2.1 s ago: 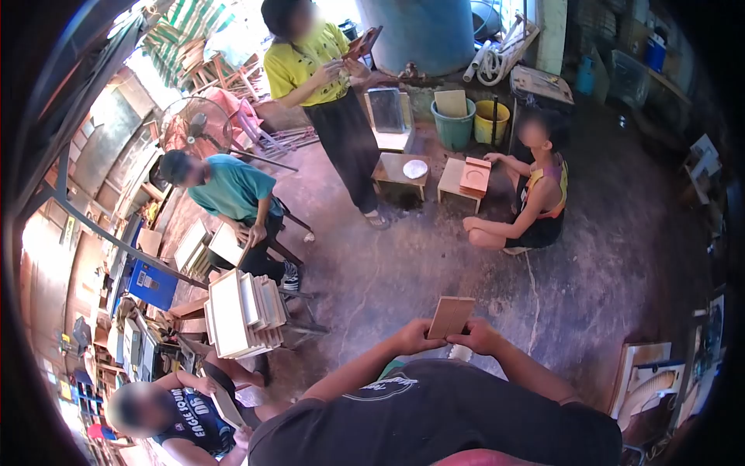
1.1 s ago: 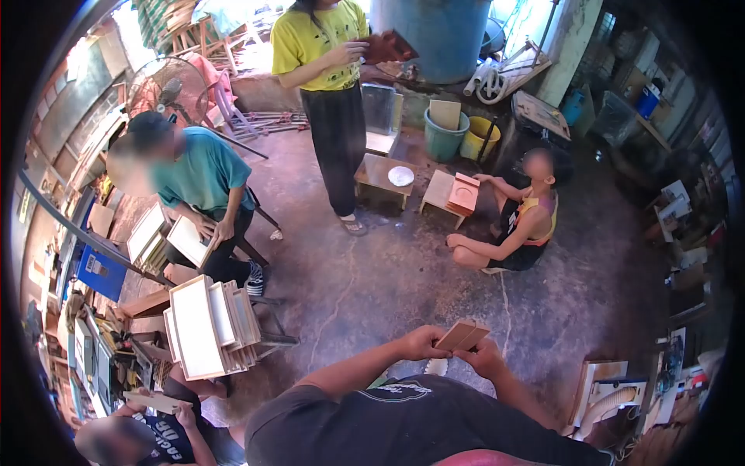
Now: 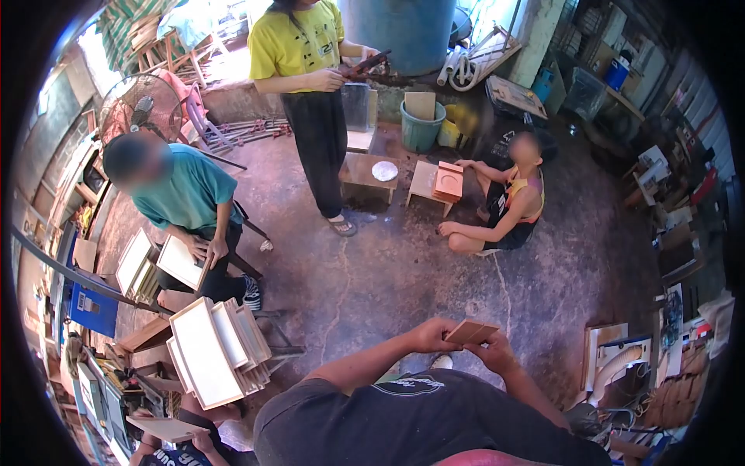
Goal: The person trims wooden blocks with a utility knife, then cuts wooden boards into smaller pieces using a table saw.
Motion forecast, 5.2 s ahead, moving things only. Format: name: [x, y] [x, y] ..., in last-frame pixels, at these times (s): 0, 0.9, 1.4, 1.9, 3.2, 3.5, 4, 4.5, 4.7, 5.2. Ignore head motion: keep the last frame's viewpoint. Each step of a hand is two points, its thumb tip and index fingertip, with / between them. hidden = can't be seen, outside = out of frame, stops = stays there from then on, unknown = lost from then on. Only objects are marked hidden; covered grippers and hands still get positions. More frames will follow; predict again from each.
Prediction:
small wooden blocks: [470, 333] [477, 361] [544, 395] [567, 422] outside outside outside hidden hidden hidden
left hand: [459, 350]/[461, 340] [481, 336]/[478, 342] [546, 374]/[543, 374] [576, 404]/[570, 404] outside outside unknown
right hand: [466, 350]/[466, 336] [504, 349]/[507, 335] [565, 379]/[561, 377] [584, 412]/[580, 405] outside outside unknown

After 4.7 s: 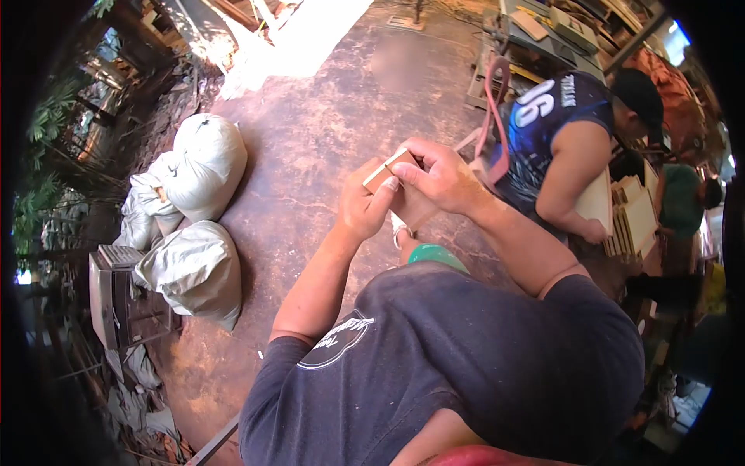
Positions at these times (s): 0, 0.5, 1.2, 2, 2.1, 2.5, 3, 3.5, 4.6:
small wooden blocks: [402, 190] [382, 56] outside outside outside outside outside outside outside
left hand: [395, 182]/[393, 185] [371, 44]/[367, 55] outside outside outside outside outside outside outside
right hand: [396, 170]/[403, 171] [377, 40]/[378, 45] outside outside outside outside outside outside outside

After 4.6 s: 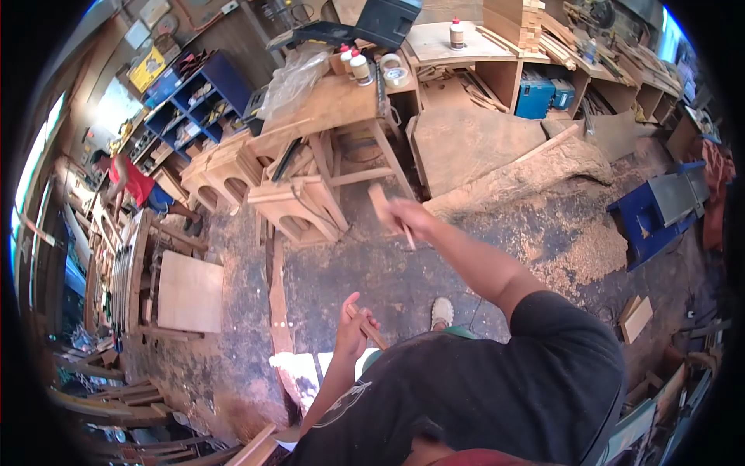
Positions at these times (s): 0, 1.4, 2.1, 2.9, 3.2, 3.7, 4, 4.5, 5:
small wooden blocks: [370, 332] [444, 134] [464, 126] [536, 124] [546, 148] [592, 175] [620, 184] [615, 180] [593, 165]
blue utility knife: hidden [463, 40] [485, 43] [551, 121] [567, 148] [636, 192] [650, 197] [652, 184] [666, 198]
left hand: [365, 311]/[357, 295] [441, 124]/[436, 133] [463, 118]/[457, 124] [540, 130]/[547, 129] [549, 155]/[557, 154] [606, 177]/[610, 182] [634, 187]/[638, 190] [631, 189]/[635, 189] [606, 173]/[612, 175]
right hand: [387, 205]/[384, 215] [468, 45]/[470, 49] [490, 50]/[492, 51] [562, 119]/[561, 123] [566, 147]/[568, 149] [633, 191]/[630, 191] [638, 204]/[644, 204] [644, 194]/[652, 202] [662, 202]/[667, 215]

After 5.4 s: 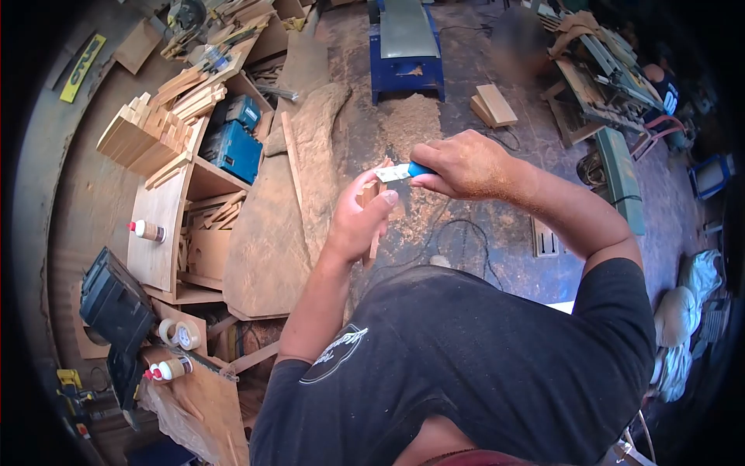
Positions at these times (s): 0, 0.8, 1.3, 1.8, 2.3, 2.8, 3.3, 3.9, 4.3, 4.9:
small wooden blocks: [375, 216] [381, 199] [377, 199] [379, 205] [381, 200] [385, 214] [398, 219] [396, 227] [394, 223] [388, 220]
blue utility knife: [413, 170] [427, 145] [454, 99] [425, 153] [431, 149] [504, 87] [439, 185] [432, 191] [428, 190] [436, 180]
left hand: [393, 194]/[388, 167] [403, 180]/[394, 156] [396, 187]/[395, 166] [400, 188]/[396, 167] [402, 185]/[392, 164] [398, 209]/[398, 182] [413, 224]/[407, 202] [410, 232]/[402, 211] [411, 224]/[403, 204] [408, 208]/[407, 189]
right hand: [417, 183]/[427, 163] [426, 161]/[439, 141] [452, 109]/[466, 101] [426, 170]/[439, 150] [428, 170]/[441, 150] [488, 94]/[504, 94] [424, 203]/[430, 196] [421, 210]/[425, 205] [419, 205]/[425, 201] [424, 196]/[439, 176]

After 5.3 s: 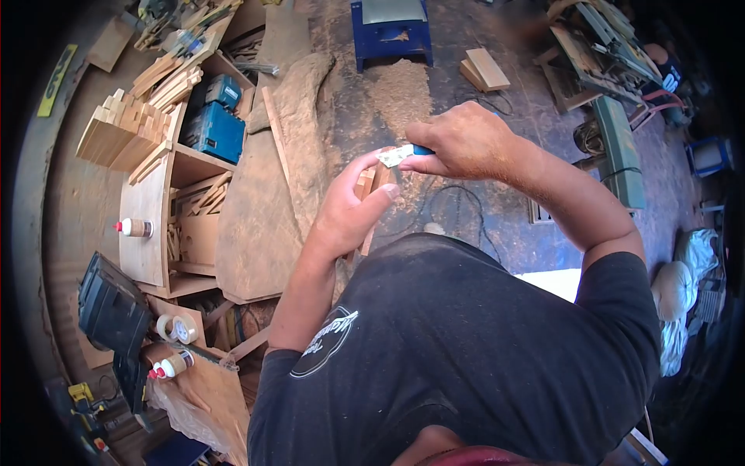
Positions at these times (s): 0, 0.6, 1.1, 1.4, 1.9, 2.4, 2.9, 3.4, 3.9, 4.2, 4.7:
small wooden blocks: [371, 200] [368, 204] [384, 212] [386, 211] [386, 206] [388, 216] [397, 202] [385, 197] [382, 198] [380, 196] [380, 186]
blue utility knife: [418, 150] [420, 158] [427, 169] [433, 166] [455, 152] [491, 161] [503, 134] [435, 151] [423, 155] [421, 151] [420, 145]
left hand: [393, 190]/[387, 159] [392, 196]/[386, 164] [408, 201]/[396, 163] [412, 207]/[400, 168] [410, 205]/[403, 170] [417, 203]/[413, 169] [416, 204]/[413, 164] [409, 190]/[398, 148] [406, 189]/[396, 157] [405, 189]/[397, 155] [405, 176]/[388, 133]
right hand: [406, 169]/[426, 144] [408, 176]/[425, 153] [417, 188]/[435, 161] [421, 188]/[442, 160] [443, 169]/[459, 147] [438, 186]/[457, 158] [443, 153]/[460, 131] [423, 170]/[438, 145] [414, 175]/[388, 139] [411, 169]/[387, 135] [411, 160]/[385, 122]

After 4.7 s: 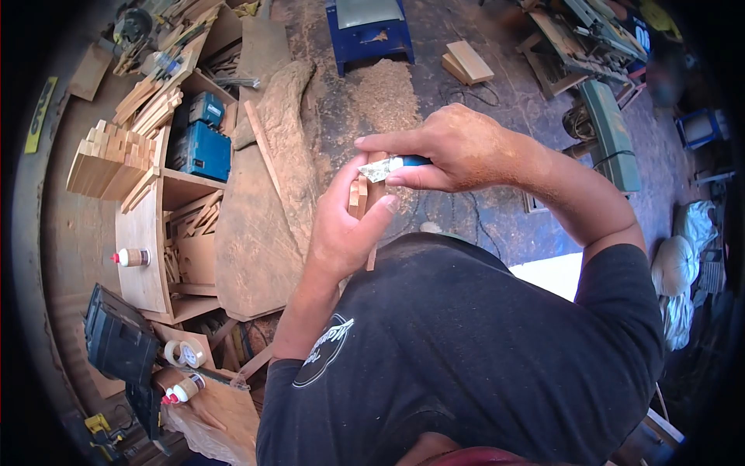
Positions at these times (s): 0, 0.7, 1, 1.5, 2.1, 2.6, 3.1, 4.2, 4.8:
small wooden blocks: [367, 210] [379, 195] [378, 192] [307, 318] [285, 401] [287, 408] [342, 435] outside outside
blue utility knife: [405, 162] [409, 143] [414, 116] [237, 376] [237, 462] [151, 357] [139, 371] hidden hidden
left hand: [391, 199]/[371, 152] [404, 185]/[383, 152] [399, 179]/[374, 153] [286, 313]/[285, 287] [269, 408]/[260, 396] [275, 413]/[277, 415] [335, 444]/[341, 442] outside outside
right hand: [396, 182]/[366, 143] [406, 154]/[382, 129] [408, 129]/[374, 98] [288, 251]/[282, 259] [263, 371]/[266, 371] [165, 283]/[168, 285] [285, 323]/[291, 318] outside outside

